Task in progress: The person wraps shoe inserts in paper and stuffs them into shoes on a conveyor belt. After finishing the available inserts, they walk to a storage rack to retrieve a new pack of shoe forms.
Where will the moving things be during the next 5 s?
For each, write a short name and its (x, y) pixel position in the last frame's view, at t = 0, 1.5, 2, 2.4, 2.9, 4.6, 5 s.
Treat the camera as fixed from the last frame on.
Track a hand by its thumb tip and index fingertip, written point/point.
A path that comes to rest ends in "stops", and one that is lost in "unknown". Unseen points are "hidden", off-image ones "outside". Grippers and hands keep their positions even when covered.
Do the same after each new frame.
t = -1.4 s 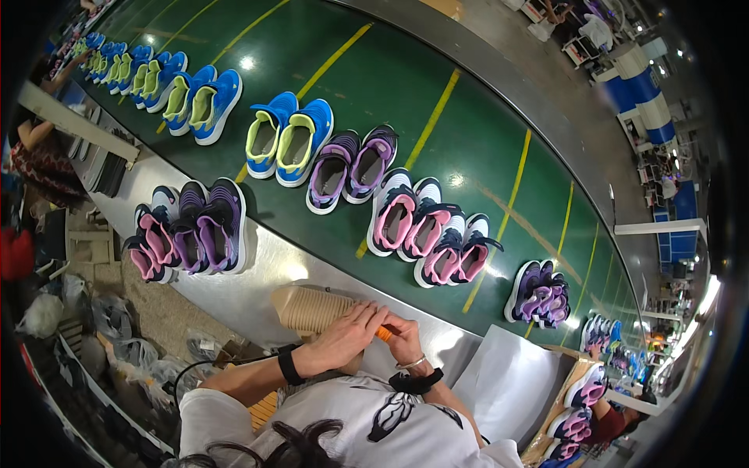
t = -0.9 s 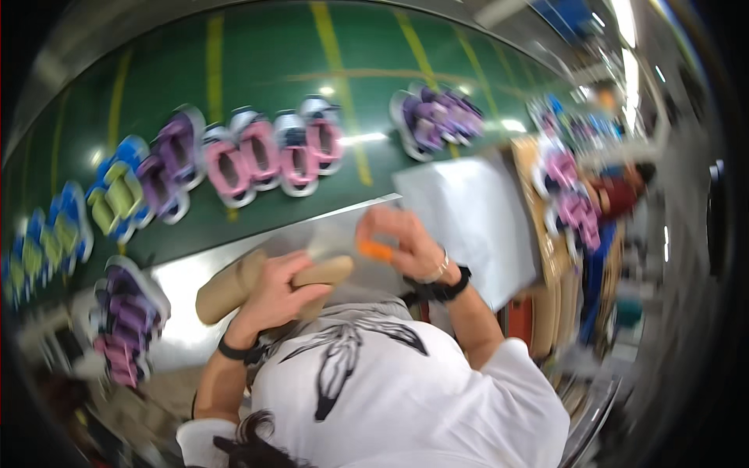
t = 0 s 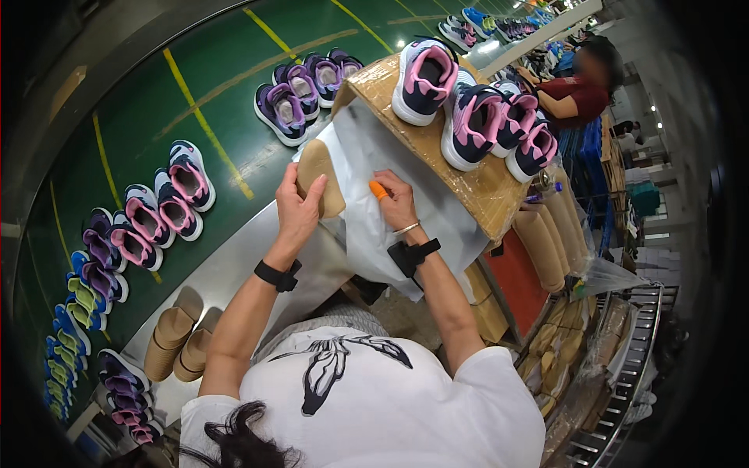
tan cardboard shoe insert: (320, 179) hidden hidden (154, 232) (194, 221) hidden hidden
white tissue paper sheet: (372, 211) (210, 159) (182, 251) (135, 233) (179, 221) hidden hidden
white tissue paper sheet: hidden (226, 245) (172, 284) (185, 313) (200, 307) (163, 343) (180, 332)
left hand: (323, 177)/(315, 167) (280, 222)/(286, 204) (198, 247)/(183, 211) (149, 228)/(147, 208) (165, 216)/(158, 199) (113, 344)/(109, 336) (192, 385)/(168, 370)
right hand: (371, 187)/(370, 182) (230, 188)/(296, 98) (185, 223)/(198, 197) (169, 264)/(164, 208) (199, 232)/(200, 203) (185, 352)/(181, 337) (201, 368)/(195, 365)

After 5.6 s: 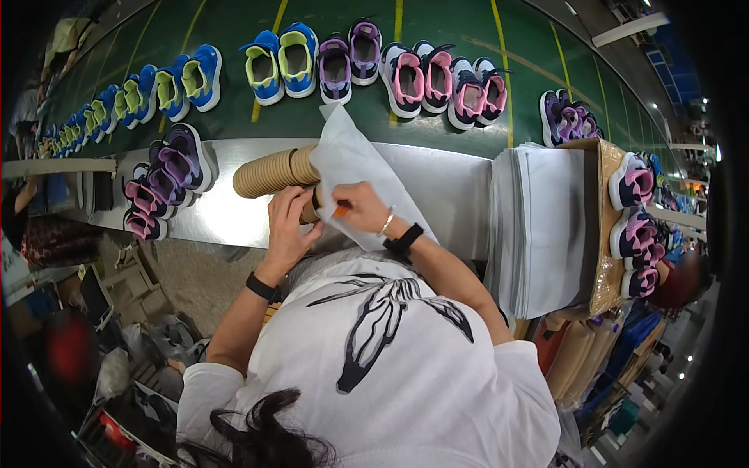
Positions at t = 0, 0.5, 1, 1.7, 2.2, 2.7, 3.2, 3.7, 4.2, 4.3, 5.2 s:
white tissue paper sheet: (357, 170) (393, 158) (477, 105) (494, 129) (498, 108) (495, 102) hidden hidden hidden hidden hidden
tan cardboard shoe insert: (310, 207) (329, 137) (424, 131) (521, 135) hidden hidden hidden hidden hidden hidden hidden
tan cardboard shoe insert: hidden hidden hidden hidden hidden hidden hidden hidden (273, 163) (275, 162) (441, 187)
left hand: (316, 225)/(310, 194) (340, 168)/(339, 142) (439, 248)/(464, 218) (510, 156)/(512, 137) (501, 85)/(507, 74) (499, 85)/(495, 79) (506, 90)/(507, 76) (360, 92)/(365, 76) (271, 185)/(266, 147) (272, 183)/(268, 147) (430, 198)/(435, 183)
right hand: (335, 210)/(337, 201) (408, 133)/(408, 113) (491, 85)/(556, 62) (519, 132)/(542, 117) (516, 115)/(527, 106) (493, 107)/(510, 97) (507, 103)/(513, 93) (503, 91)/(507, 84) (369, 114)/(361, 105) (300, 159)/(298, 154) (538, 191)/(538, 186)

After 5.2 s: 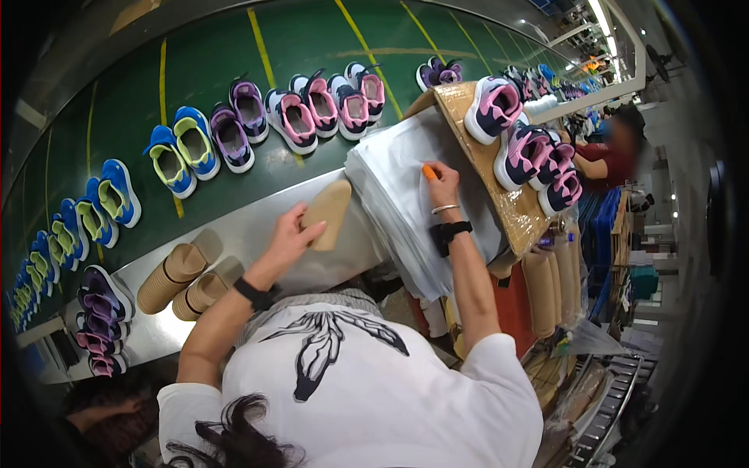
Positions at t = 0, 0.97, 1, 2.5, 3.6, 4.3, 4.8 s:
white tissue paper sheet: (404, 175) (311, 144) (315, 144) hidden hidden hidden hidden
tan cardboard shoe insert: hidden hidden hidden hidden (217, 280) (235, 273) (324, 256)
pair of navy, white and pink sneakers: (303, 113) (303, 113) (303, 113) (359, 114) (326, 94) stops
left hand: (324, 226)/(324, 211) (334, 169)/(340, 145) (335, 170)/(340, 143) (351, 105)/(343, 99) (249, 294)/(239, 276) (244, 295)/(216, 266) (328, 268)/(327, 257)
right hand: (423, 168)/(422, 164) (319, 166)/(330, 139) (323, 155)/(335, 133) (362, 121)/(366, 95) (263, 233)/(256, 228) (253, 254)/(251, 259) (428, 176)/(432, 160)

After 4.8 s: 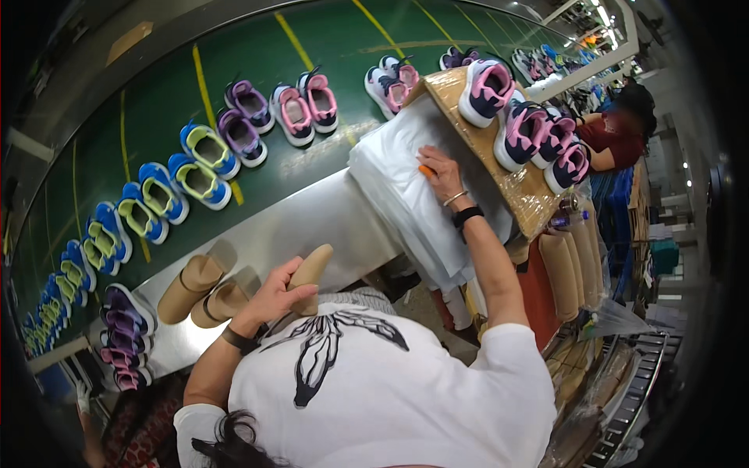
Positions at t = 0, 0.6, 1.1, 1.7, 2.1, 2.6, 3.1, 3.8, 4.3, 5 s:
tan cardboard shoe insert: (309, 275) hidden hidden (322, 106) hidden hidden hidden hidden hidden hidden
white tissue paper sheet: (404, 181) (333, 182) (323, 131) (304, 93) (324, 96) hidden hidden hidden hidden hidden
pair of blue and lime sneakers: (205, 166) (205, 166) (205, 166) (205, 166) (205, 166) (205, 166) (205, 166) (318, 188) (487, 342) (557, 327)
pair of blue and lime sneakers: (153, 202) (153, 202) (153, 202) (153, 202) (153, 202) (153, 202) (153, 202) (211, 150) (495, 308) (538, 285)
pair of navy, white and pink sneakers: (304, 108) (304, 108) (304, 108) (304, 108) (312, 111) (321, 108) (374, 80) stops
left hand: (314, 287)/(313, 275) (319, 195)/(318, 174) (317, 149)/(328, 139) (316, 109)/(309, 93) (316, 86)/(311, 76) (322, 83)/(322, 80) (192, 172)/(189, 156) (189, 179)/(200, 166) (448, 312)/(462, 314) (542, 318)/(561, 305)
right hand: (416, 169)/(417, 152) (325, 161)/(325, 112) (329, 154)/(376, 110) (326, 138)/(333, 99) (341, 103)/(342, 88) (346, 100)/(348, 94) (246, 160)/(229, 142) (339, 259)/(344, 222) (474, 365)/(484, 357) (547, 320)/(562, 320)

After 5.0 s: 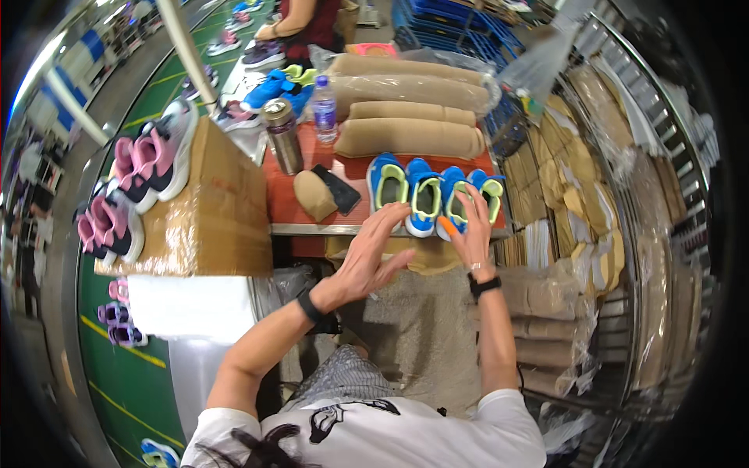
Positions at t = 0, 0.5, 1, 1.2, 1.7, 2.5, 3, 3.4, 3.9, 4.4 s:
tan cardboard shoe insert: hidden hidden hidden outside (212, 460) (138, 372) (130, 370) (124, 368) (118, 366) (115, 388)
white tissue paper sheet: (193, 307) (193, 307) (193, 307) (193, 307) (193, 307) (116, 350) (97, 412) (106, 384) (116, 372) (111, 395)
pair of blue and lime sneakers: (470, 202) (425, 236) (425, 236) (425, 236) (425, 236) (425, 236) hidden hidden hidden hidden
dark purple sneaker: (114, 314) (114, 314) (114, 314) (114, 314) (114, 314) (114, 314) (114, 314) (114, 314) (114, 314) (117, 353)
dark purple sneaker: (126, 336) (126, 336) (126, 336) (126, 336) (126, 336) (126, 336) (126, 336) (126, 336) (126, 336) (157, 361)

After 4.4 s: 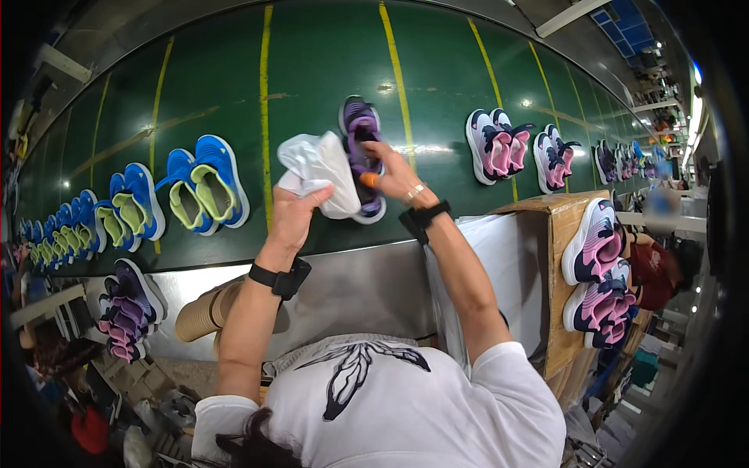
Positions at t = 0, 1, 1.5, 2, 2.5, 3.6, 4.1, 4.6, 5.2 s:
white tissue paper sheet: (320, 172) (347, 156) (349, 153) stops
tan cardboard shoe insert: hidden hidden hidden (225, 307) (253, 322) hidden hidden (335, 261) hidden
white tissue paper sheet: hidden hidden hidden (492, 274) (492, 274) (270, 331) (275, 351) (322, 287) (330, 178)
dark purple sneaker: (360, 126) (342, 145) stops
dark purple sneaker: (367, 201) (312, 203) (312, 203) (312, 203) (312, 203) (312, 203) (312, 203) (312, 203) (319, 166)
left hand: (333, 190)/(327, 165) (336, 134)/(332, 125) (336, 144)/(335, 126) (229, 320)/(219, 298) (261, 334)/(255, 298) (345, 330)/(346, 278) (306, 293)/(312, 286) (322, 277)/(318, 247) (317, 174)/(315, 156)
right hand: (363, 178)/(365, 142) (352, 159)/(366, 133) (349, 147)/(355, 123) (235, 308)/(235, 303) (285, 325)/(285, 322) (289, 239)/(272, 206) (299, 340)/(297, 312) (343, 283)/(361, 249) (339, 183)/(346, 158)

